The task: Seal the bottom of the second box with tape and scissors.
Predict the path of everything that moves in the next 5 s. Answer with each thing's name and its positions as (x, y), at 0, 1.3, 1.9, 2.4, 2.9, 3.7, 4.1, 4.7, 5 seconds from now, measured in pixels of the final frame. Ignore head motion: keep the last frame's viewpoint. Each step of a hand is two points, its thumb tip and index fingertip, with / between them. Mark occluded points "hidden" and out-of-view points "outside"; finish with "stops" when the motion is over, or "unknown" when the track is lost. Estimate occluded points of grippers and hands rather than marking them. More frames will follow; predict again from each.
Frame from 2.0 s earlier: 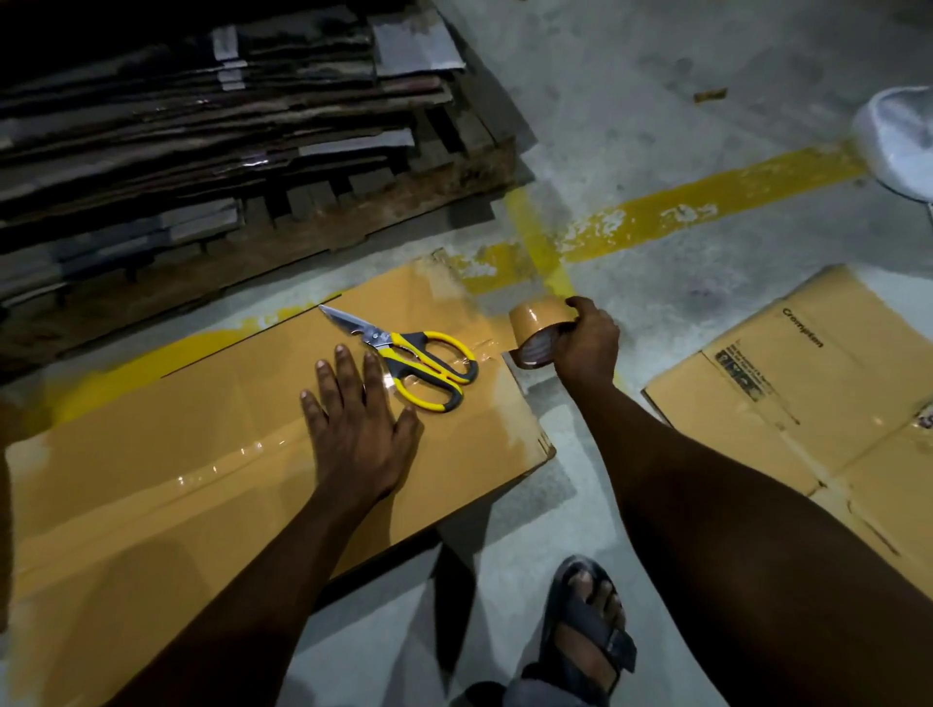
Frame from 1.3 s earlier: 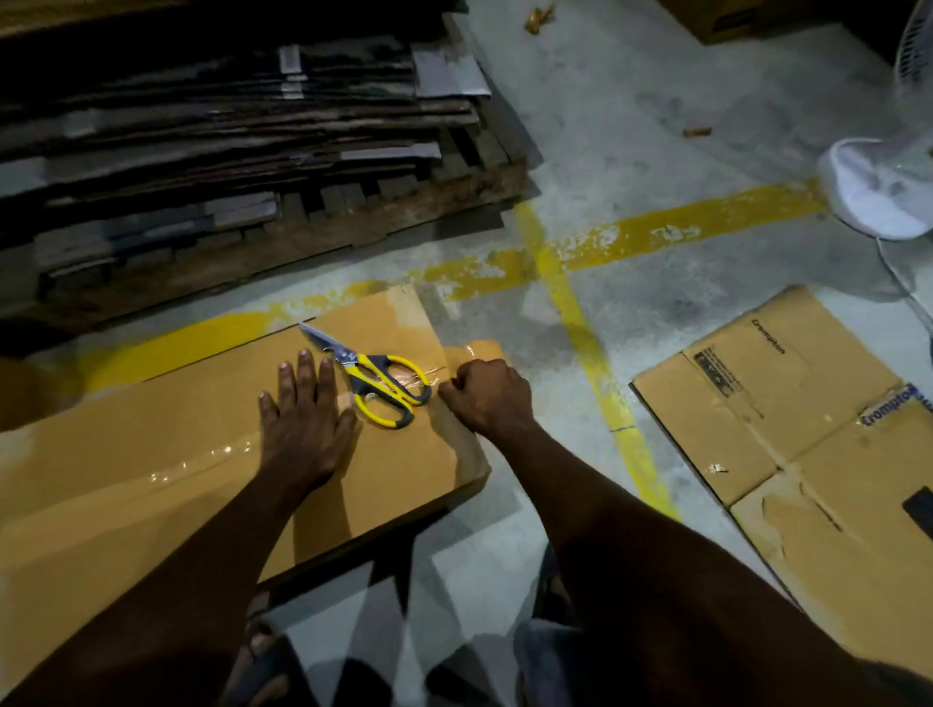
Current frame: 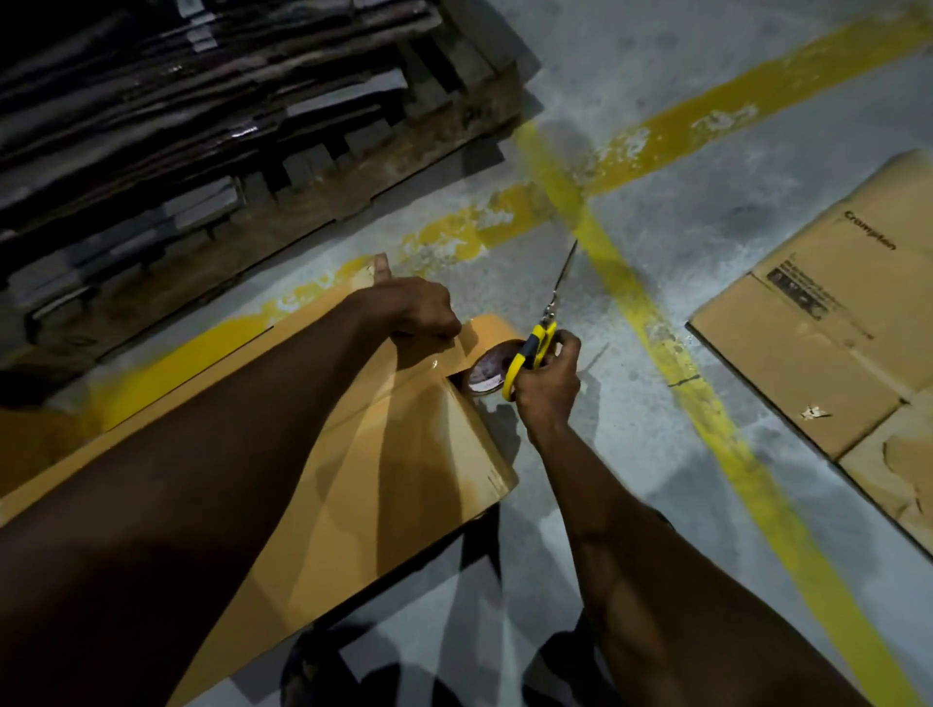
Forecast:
roll of brown packing tape: (490, 354) (490, 354) (490, 354) (490, 354) (479, 350) (334, 223) outside outside outside
yellow and black scissors: (542, 332) (568, 424) (526, 450) (513, 418) (514, 408) (509, 363) (319, 444) (460, 295) (460, 295)
left hand: (454, 327)/(434, 335) (475, 258)/(493, 293) (476, 252)/(493, 295) (477, 257)/(502, 300) (484, 257)/(509, 301) (312, 160)/(387, 169) (12, 432)/(105, 397) outside outside
right hand: (521, 344)/(547, 337) (536, 483)/(547, 445) (501, 483)/(525, 470) (482, 436)/(511, 432) (494, 429)/(510, 429) (480, 358)/(512, 374) (334, 439)/(379, 425) (366, 410)/(404, 368) (394, 385)/(429, 340)

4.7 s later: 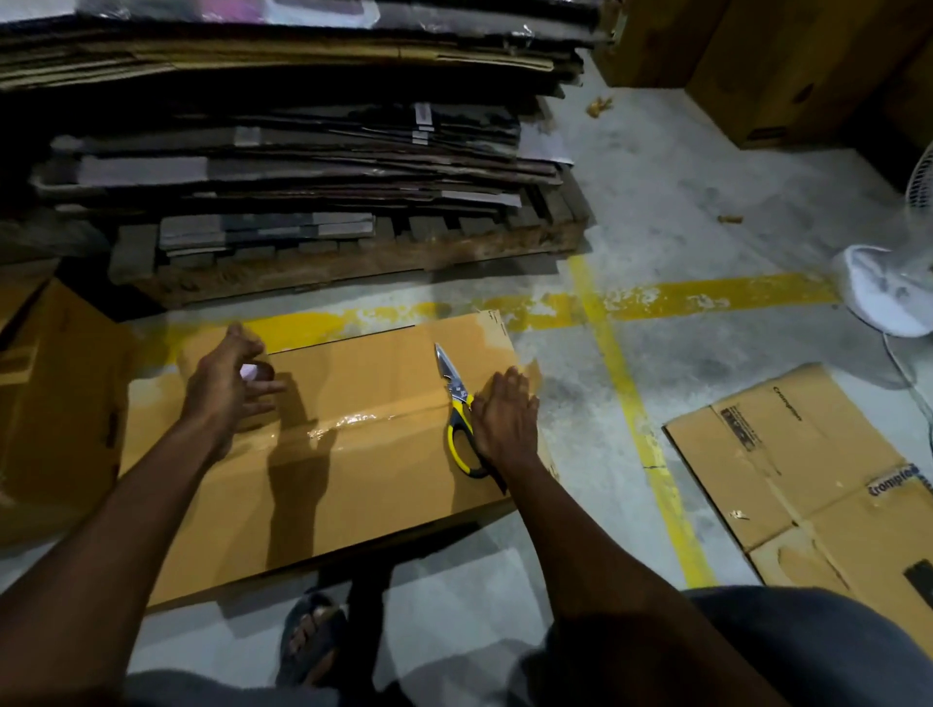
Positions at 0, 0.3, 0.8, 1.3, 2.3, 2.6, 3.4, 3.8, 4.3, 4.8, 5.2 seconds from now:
roll of brown packing tape: (226, 361) (116, 399) (51, 461) (209, 390) (410, 371) (351, 376) (370, 310) (345, 343) (348, 342) (350, 344) (350, 410)
long brown cardboard box: (343, 445) (343, 445) (346, 440) (442, 408) (532, 374) stops
left hand: (249, 336)/(259, 332) (172, 366)/(177, 370) (147, 422)/(131, 422) (298, 377)/(274, 381) (359, 341)/(390, 351) (302, 391)/(299, 385) (355, 275)/(357, 275) (350, 279)/(355, 283) (358, 297)/(367, 304) (366, 304)/(365, 305) (366, 306)/(363, 307)
right hand: (481, 397)/(501, 382) (494, 390)/(522, 369) (510, 388)/(525, 402) (571, 357)/(604, 350) (399, 327)/(390, 342) (338, 382)/(334, 333) (347, 328)/(379, 310) (338, 347)/(337, 340) (339, 342)/(337, 335) (342, 343)/(352, 367) (350, 391)/(360, 423)

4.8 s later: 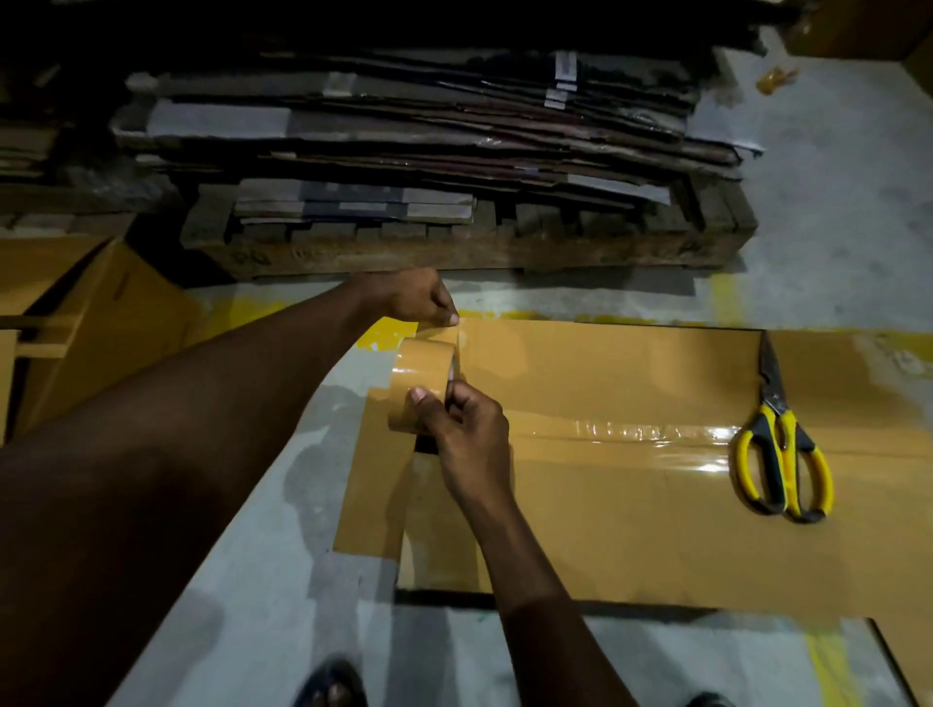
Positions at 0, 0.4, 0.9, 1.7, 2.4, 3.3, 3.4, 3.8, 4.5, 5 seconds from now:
roll of brown packing tape: (424, 385) (411, 491) (393, 530) (371, 592) (386, 668) (416, 642) (416, 642) (413, 590) (368, 636) (357, 674)
yellow and black scissors: (777, 430) (777, 430) (777, 430) (777, 430) (777, 430) (777, 430) (777, 430) (671, 432) (503, 418) (516, 492)
long brown cardboard box: (688, 459) (688, 459) (688, 459) (688, 459) (688, 459) (688, 459) (688, 459) (675, 447) (683, 433) (683, 433)
left hand: (451, 319)/(450, 317) (451, 321)/(447, 320) (422, 360)/(440, 351) (433, 403)/(442, 357) (438, 433)/(442, 359) (419, 579)/(417, 499) (421, 561)/(420, 484) (423, 539)/(416, 459) (393, 585)/(376, 591) (395, 608)/(379, 590)
right hand: (414, 390)/(422, 419) (415, 472)/(422, 519) (361, 574)/(375, 571) (354, 626)/(378, 618) (381, 700)/(383, 703) (676, 533)/(688, 507) (732, 508)/(757, 470) (635, 513)/(641, 494) (478, 520)/(510, 491) (527, 529)/(571, 503)

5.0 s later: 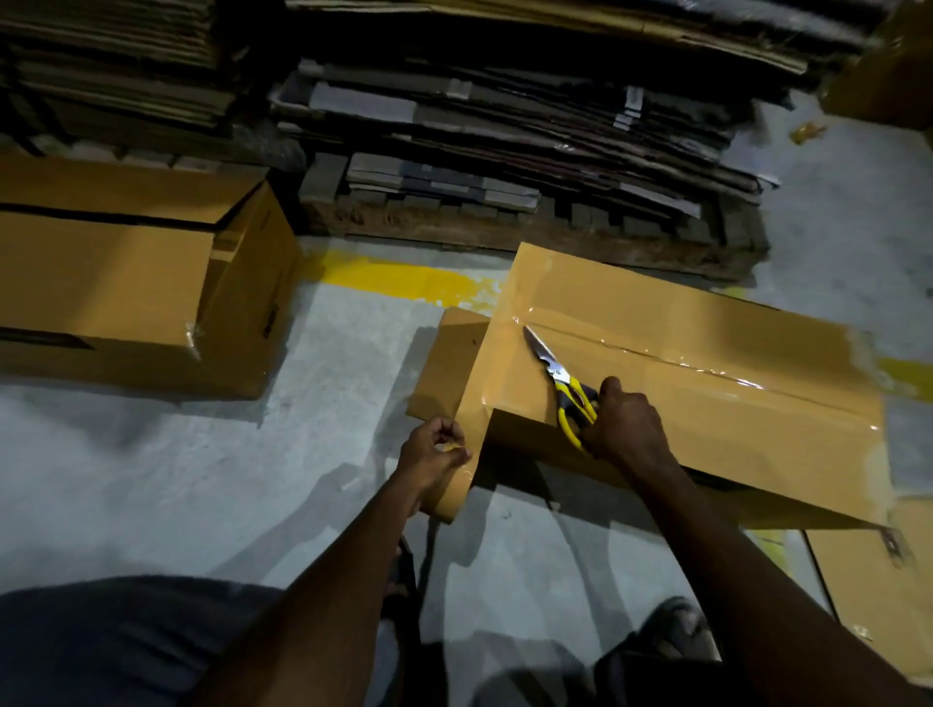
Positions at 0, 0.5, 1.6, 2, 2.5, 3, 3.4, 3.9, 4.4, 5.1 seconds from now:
roll of brown packing tape: (445, 485) (447, 479) (443, 484) (415, 469) (431, 360) (443, 326) (419, 339) (422, 333) (447, 290) (460, 286)
yellow and black scissors: (564, 389) (572, 470) (531, 466) (562, 465) (600, 364) (597, 353) (589, 360) stops
left hand: (470, 454)/(463, 438) (470, 444)/(479, 436) (463, 455)/(473, 448) (447, 433)/(453, 429) (436, 339)/(457, 301) (447, 315)/(461, 271) (425, 326)/(441, 284) (429, 320)/(446, 278) (441, 289)/(448, 249) (457, 287)/(464, 246)
right hand: (570, 412)/(602, 401) (571, 513)/(584, 469) (530, 485)/(559, 463) (551, 478)/(578, 457) (608, 383)/(625, 370) (588, 380)/(597, 371) (468, 396)/(497, 338) (470, 401)/(494, 339) (520, 264)/(527, 266) (513, 262)/(520, 269)

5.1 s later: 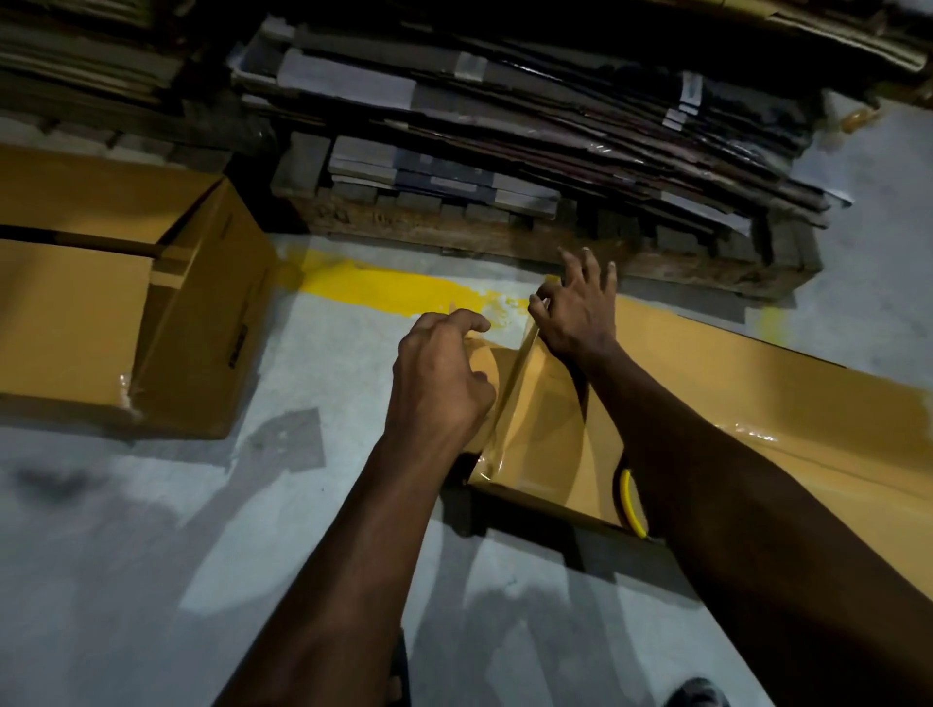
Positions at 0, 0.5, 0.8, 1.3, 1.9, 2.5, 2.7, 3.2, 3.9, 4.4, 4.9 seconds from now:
roll of brown packing tape: (472, 379) (414, 401) (400, 408) (416, 408) (412, 412) (422, 413) (420, 414) (452, 394) (474, 388) (508, 408) (677, 474)
left hand: (468, 369)/(478, 312) (411, 382)/(421, 327) (394, 389)/(405, 330) (409, 388)/(421, 325) (408, 393)/(420, 330) (420, 397)/(429, 331) (418, 396)/(428, 332) (442, 384)/(459, 323) (463, 385)/(483, 328) (510, 394)/(527, 333) (685, 468)/(716, 403)
right hand: (533, 303)/(539, 307) (493, 427)/(504, 425) (493, 512)/(499, 469) (479, 477)/(484, 449) (484, 459)/(491, 428) (487, 491)/(487, 473) (480, 486)/(486, 447) (544, 333)/(567, 311) (529, 287)/(551, 302) (587, 350)/(605, 334) (762, 417)/(776, 418)

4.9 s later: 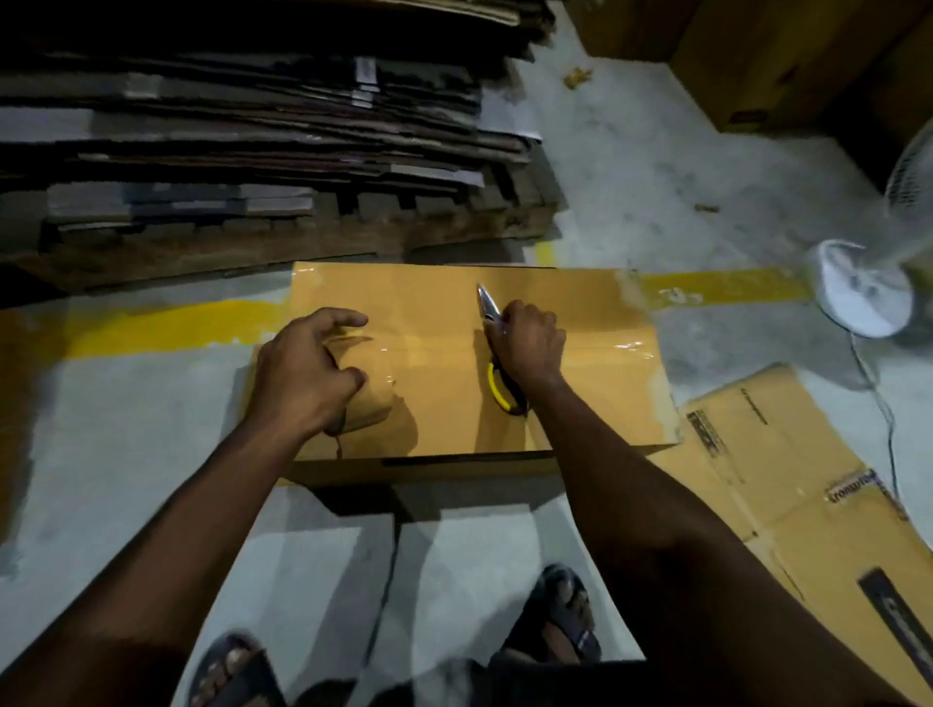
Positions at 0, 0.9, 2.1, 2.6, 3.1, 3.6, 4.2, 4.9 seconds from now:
roll of brown packing tape: (357, 383) (389, 388) (527, 321) (520, 321) (524, 335) (537, 453) (538, 513) (530, 514)
left hand: (363, 377)/(368, 315) (393, 361)/(390, 314) (471, 285)/(491, 266) (468, 288)/(478, 283) (470, 285)/(471, 288) (473, 286)/(474, 283) (473, 284)/(473, 283) (470, 318)/(482, 283)
right hand: (491, 324)/(509, 322) (448, 366)/(477, 340) (536, 293)/(539, 333) (527, 297)/(539, 331) (532, 329)/(535, 360) (547, 441)/(555, 479) (551, 479)/(549, 519) (526, 475)/(558, 450)

